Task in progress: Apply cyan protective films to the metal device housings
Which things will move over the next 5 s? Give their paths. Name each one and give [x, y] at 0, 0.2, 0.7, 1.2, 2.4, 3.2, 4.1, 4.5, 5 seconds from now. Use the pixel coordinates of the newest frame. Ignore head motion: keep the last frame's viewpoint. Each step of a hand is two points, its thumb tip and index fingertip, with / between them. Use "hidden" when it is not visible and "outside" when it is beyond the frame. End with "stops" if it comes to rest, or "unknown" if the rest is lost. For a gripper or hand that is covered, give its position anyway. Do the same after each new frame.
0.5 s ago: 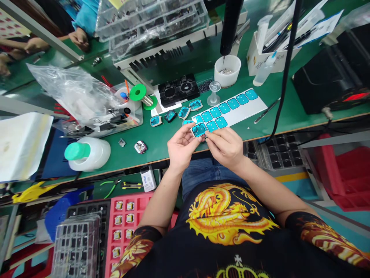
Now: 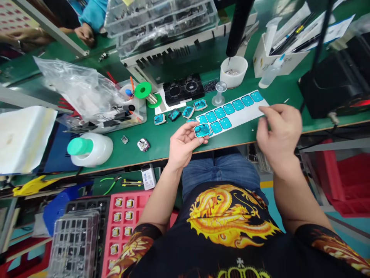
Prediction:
black tweezers: [286, 101] [272, 113] [256, 134] [259, 135] [217, 151] [226, 147] [228, 147] [227, 149] [227, 152]
right hand: [261, 120]/[256, 109] [276, 119]/[266, 111] [256, 143]/[251, 133] [248, 137]/[246, 135] [207, 146]/[201, 143] [216, 139]/[212, 137] [219, 141]/[216, 140] [219, 143]/[215, 141] [218, 147]/[215, 143]

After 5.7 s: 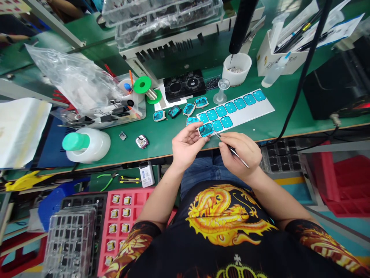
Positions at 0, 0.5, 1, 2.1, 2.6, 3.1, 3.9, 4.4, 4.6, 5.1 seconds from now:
black tweezers: [232, 150] [236, 145] [236, 145] [244, 138] [240, 145] [240, 144] [238, 145] [235, 148] stops
right hand: [221, 144]/[219, 141] [225, 141]/[222, 139] [225, 141]/[222, 140] [229, 133]/[228, 132] [227, 140]/[224, 138] [229, 139]/[226, 137] [226, 139]/[223, 138] [224, 144]/[221, 142] stops

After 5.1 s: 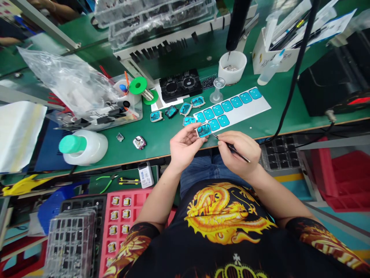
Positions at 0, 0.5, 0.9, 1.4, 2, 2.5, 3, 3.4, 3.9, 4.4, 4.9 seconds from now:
metal housing with cyan film: [204, 130] [205, 132] [206, 133] [206, 133] [208, 134] [208, 137] stops
black tweezers: [231, 148] [233, 146] [224, 156] [238, 145] [237, 142] [240, 136] [232, 136] [234, 135] [233, 140] [247, 136] [235, 141]
left hand: [209, 139]/[201, 125] [209, 140]/[203, 125] [210, 141]/[204, 125] [209, 142]/[204, 126] [209, 143]/[205, 127] [209, 147]/[206, 130] [208, 148]/[207, 130] [208, 149]/[207, 131] [208, 149]/[208, 131] [210, 147]/[209, 130] [210, 147]/[208, 130]
right hand: [221, 143]/[217, 143] [222, 141]/[219, 144] [215, 150]/[211, 150] [223, 142]/[220, 144] [223, 139]/[221, 144] [222, 138]/[219, 140] [214, 138]/[212, 140] [215, 135]/[214, 135] [216, 143]/[216, 145] [229, 137]/[227, 143] [221, 138]/[216, 139]

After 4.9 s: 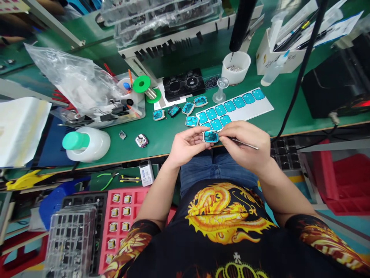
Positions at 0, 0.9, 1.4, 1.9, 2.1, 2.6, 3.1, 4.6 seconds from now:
metal housing with cyan film: [212, 137] [212, 137] [206, 134] [168, 122] stops
black tweezers: [238, 141] [245, 140] [246, 124] [248, 109] [240, 111] [235, 113] stops
left hand: [212, 146]/[211, 130] [210, 146]/[214, 129] [210, 145]/[208, 128] [172, 128]/[167, 116] [188, 136]/[188, 127] [218, 265]/[248, 193] [281, 258]/[277, 178] [186, 125]/[187, 120]
right hand: [223, 138]/[218, 139] [226, 142]/[226, 139] unknown

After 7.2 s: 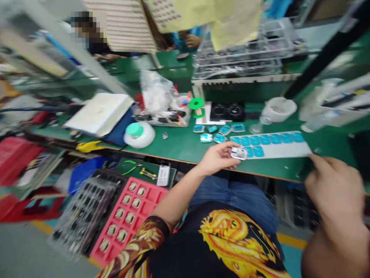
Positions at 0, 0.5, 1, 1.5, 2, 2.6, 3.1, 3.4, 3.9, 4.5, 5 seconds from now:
right hand: [313, 169]/[307, 154] [276, 155]/[272, 150] [261, 152]/[260, 148] [259, 151]/[261, 147] [258, 150]/[260, 147] [260, 152]/[259, 148] [258, 152]/[258, 148] [258, 151]/[257, 144] [262, 153]/[262, 151] [265, 149]/[268, 142] [265, 150]/[267, 149]

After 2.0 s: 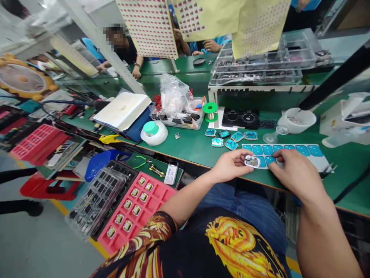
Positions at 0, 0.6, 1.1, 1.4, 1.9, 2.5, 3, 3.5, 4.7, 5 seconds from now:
cyan protective film: [270, 161] [270, 161] [267, 161] [267, 161] [270, 162] [277, 159] [276, 161] [275, 160] [254, 162] [252, 162]
right hand: [271, 161]/[273, 157] [273, 162]/[272, 158] [271, 162]/[271, 158] [270, 161]/[270, 154] [276, 164]/[275, 162] [279, 160]/[283, 154] [279, 161]/[281, 160] [279, 159]/[287, 155] [259, 162]/[258, 160] [257, 162]/[255, 161]

